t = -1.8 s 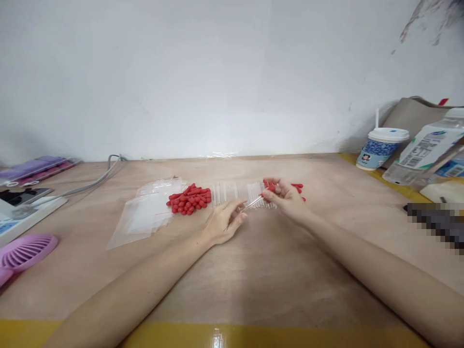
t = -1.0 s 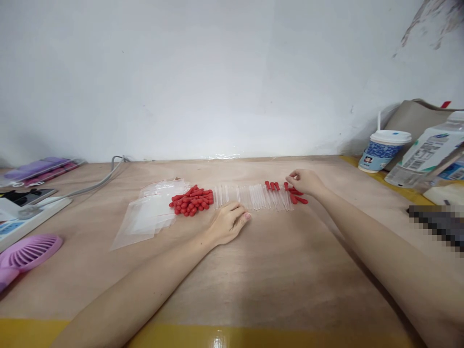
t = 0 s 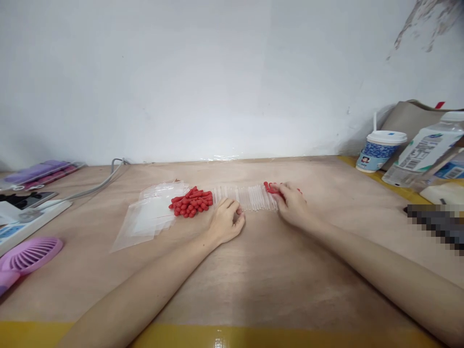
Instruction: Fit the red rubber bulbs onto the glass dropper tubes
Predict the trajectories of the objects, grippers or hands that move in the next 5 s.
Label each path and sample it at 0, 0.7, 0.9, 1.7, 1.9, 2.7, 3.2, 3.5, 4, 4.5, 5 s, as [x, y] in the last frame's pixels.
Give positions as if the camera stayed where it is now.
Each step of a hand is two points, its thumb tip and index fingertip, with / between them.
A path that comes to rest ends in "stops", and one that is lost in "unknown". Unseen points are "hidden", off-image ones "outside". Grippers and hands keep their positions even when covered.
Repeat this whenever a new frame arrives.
red rubber bulb: [274, 189] [268, 206] [267, 206] [266, 206] [264, 210] [264, 215] [263, 218] [263, 219] [268, 211] stops
clear glass dropper tube: hidden hidden hidden [246, 207] [248, 210] [250, 216] [250, 218] [249, 219] [251, 213] stops
left hand: [242, 214]/[241, 216] [241, 193]/[235, 193] [241, 193]/[236, 194] [238, 211]/[243, 209] [239, 214]/[245, 212] [240, 220]/[251, 216] [240, 220]/[251, 217] [239, 220]/[251, 218] [243, 217]/[246, 215] [245, 219]/[249, 217] [246, 219]/[249, 216]
right hand: [276, 193]/[270, 187] [269, 208]/[261, 206] [268, 208]/[261, 206] [268, 209]/[262, 209] [266, 212]/[260, 212] [264, 217]/[257, 217] [263, 221]/[257, 220] [261, 222]/[257, 222] [266, 215]/[263, 213] [264, 219]/[261, 217] [262, 217]/[260, 214]

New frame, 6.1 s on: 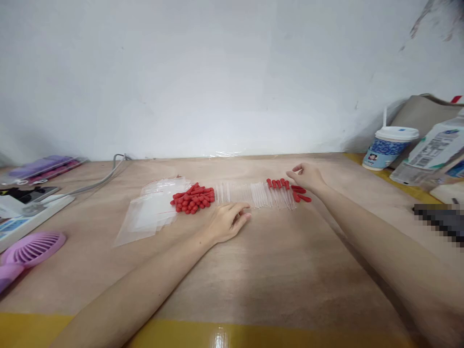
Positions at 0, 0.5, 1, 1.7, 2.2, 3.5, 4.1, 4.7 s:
red rubber bulb: [296, 187] [300, 180] [275, 206] [276, 206] [275, 206] [274, 218] [275, 221] [275, 223]
clear glass dropper tube: hidden hidden hidden [245, 193] [243, 199] [257, 218] stops
left hand: [248, 216]/[250, 208] [247, 214]/[242, 219] [251, 189]/[245, 190] [256, 188]/[247, 188] [239, 204]/[242, 204] [249, 220]/[258, 219] stops
right hand: [288, 174]/[293, 173] [296, 179]/[301, 182] [274, 208]/[267, 201] [273, 209]/[265, 206] [274, 207]/[268, 208] [269, 220]/[261, 219] [271, 222]/[265, 221] [268, 223]/[267, 224]

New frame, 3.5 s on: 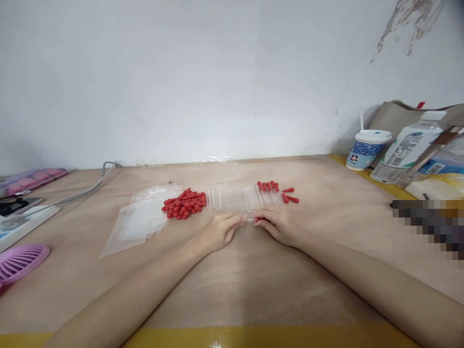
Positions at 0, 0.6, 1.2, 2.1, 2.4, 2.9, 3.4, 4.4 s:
right hand: [259, 222]/[252, 221] [260, 224]/[254, 223] [258, 225]/[258, 227] [261, 213]/[260, 222] [261, 218]/[258, 215] [258, 223]/[253, 220] [260, 226]/[257, 219] [258, 228]/[253, 222]

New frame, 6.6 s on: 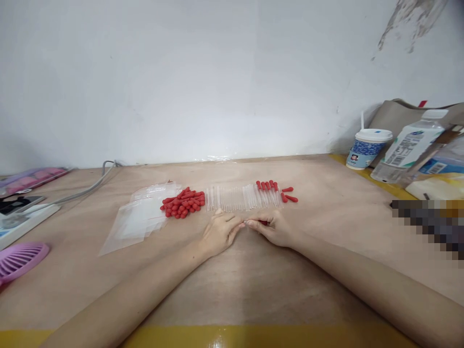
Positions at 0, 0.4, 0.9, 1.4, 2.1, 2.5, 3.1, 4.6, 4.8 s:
red rubber bulb: [257, 222] [260, 206] [275, 174] [269, 180] stops
clear glass dropper tube: [241, 223] [246, 211] [276, 189] [273, 195] hidden hidden hidden hidden hidden
red rubber bulb: [287, 189] [287, 189] [288, 190] [288, 190] [270, 205] [271, 206] [271, 203] [261, 222] [262, 224]
clear glass dropper tube: hidden hidden hidden hidden hidden hidden [243, 188] [248, 224] [249, 225]
left hand: [242, 223]/[240, 229] [242, 219]/[246, 210] [240, 221]/[242, 200] [241, 222]/[243, 208] [241, 194]/[237, 196] [247, 192]/[238, 192] [242, 191]/[241, 195] [241, 228]/[253, 222] [239, 227]/[252, 222]
right hand: [249, 223]/[246, 230] [254, 210]/[256, 209] [272, 178]/[274, 181] [287, 188]/[287, 188] [272, 207]/[272, 206] [274, 209]/[275, 209] [274, 207]/[269, 200] [259, 227]/[256, 227] [259, 228]/[258, 229]

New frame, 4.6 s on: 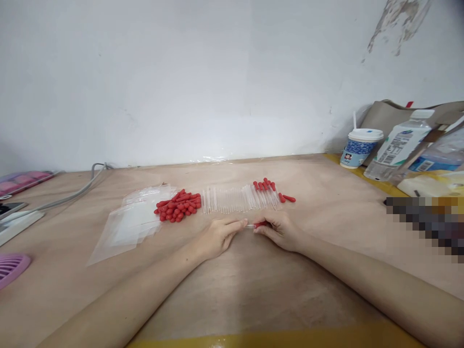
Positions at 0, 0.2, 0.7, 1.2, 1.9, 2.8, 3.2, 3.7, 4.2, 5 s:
red rubber bulb: [260, 224] [260, 226] [261, 226] [264, 221] [259, 226] [261, 225] [261, 226] [262, 226] [264, 220] [267, 175]
clear glass dropper tube: [246, 226] [247, 227] [247, 226] [245, 225] [243, 228] [244, 228] [244, 229] [245, 227] [246, 224] [270, 189]
left hand: [239, 230]/[251, 224] [237, 230]/[250, 224] [239, 232]/[250, 226] [236, 229]/[239, 231] [236, 231]/[240, 232] [241, 229]/[237, 238] [240, 230]/[236, 242] [240, 229]/[234, 242] [241, 227]/[237, 239] [239, 221]/[241, 215]
right hand: [257, 229]/[254, 229] [257, 230]/[256, 231] [256, 230]/[255, 230] [259, 228]/[256, 223] [253, 232]/[251, 231] [252, 231]/[250, 229] [253, 232]/[249, 230] [254, 233]/[250, 226] [259, 227]/[256, 222] [260, 178]/[265, 175]

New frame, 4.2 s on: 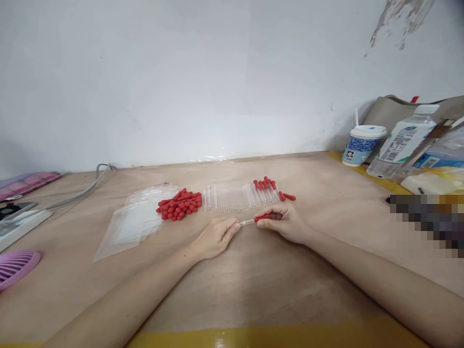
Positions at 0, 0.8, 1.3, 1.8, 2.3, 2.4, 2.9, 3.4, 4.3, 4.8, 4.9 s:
red rubber bulb: [262, 217] [267, 173] [266, 180] stops
clear glass dropper tube: [246, 222] [271, 187] [272, 194] [272, 194] hidden hidden hidden hidden hidden hidden hidden
red rubber bulb: [290, 196] [291, 197] [291, 197] [290, 194] [291, 188] [290, 188] [276, 188] [250, 211] [252, 219] [251, 216] [251, 214]
clear glass dropper tube: hidden hidden hidden hidden [248, 196] [246, 196] [232, 203] [235, 214] [240, 221] [238, 218] [237, 216]
left hand: [240, 225]/[237, 237] [239, 219]/[240, 213] [241, 220]/[240, 221] [253, 193]/[243, 195] [254, 195]/[247, 193] [254, 192]/[247, 194] [226, 210]/[230, 206] [225, 219]/[235, 214] [223, 225]/[242, 219] [226, 222]/[239, 216] [228, 221]/[236, 214]
right hand: [258, 225]/[255, 220] [260, 176]/[265, 174] [282, 193]/[288, 196] [285, 192]/[296, 199] [285, 187]/[290, 196] [286, 187]/[289, 196] [271, 189]/[269, 187] [251, 214]/[245, 213] [252, 222]/[246, 222] [249, 220]/[246, 219] [248, 219]/[246, 216]

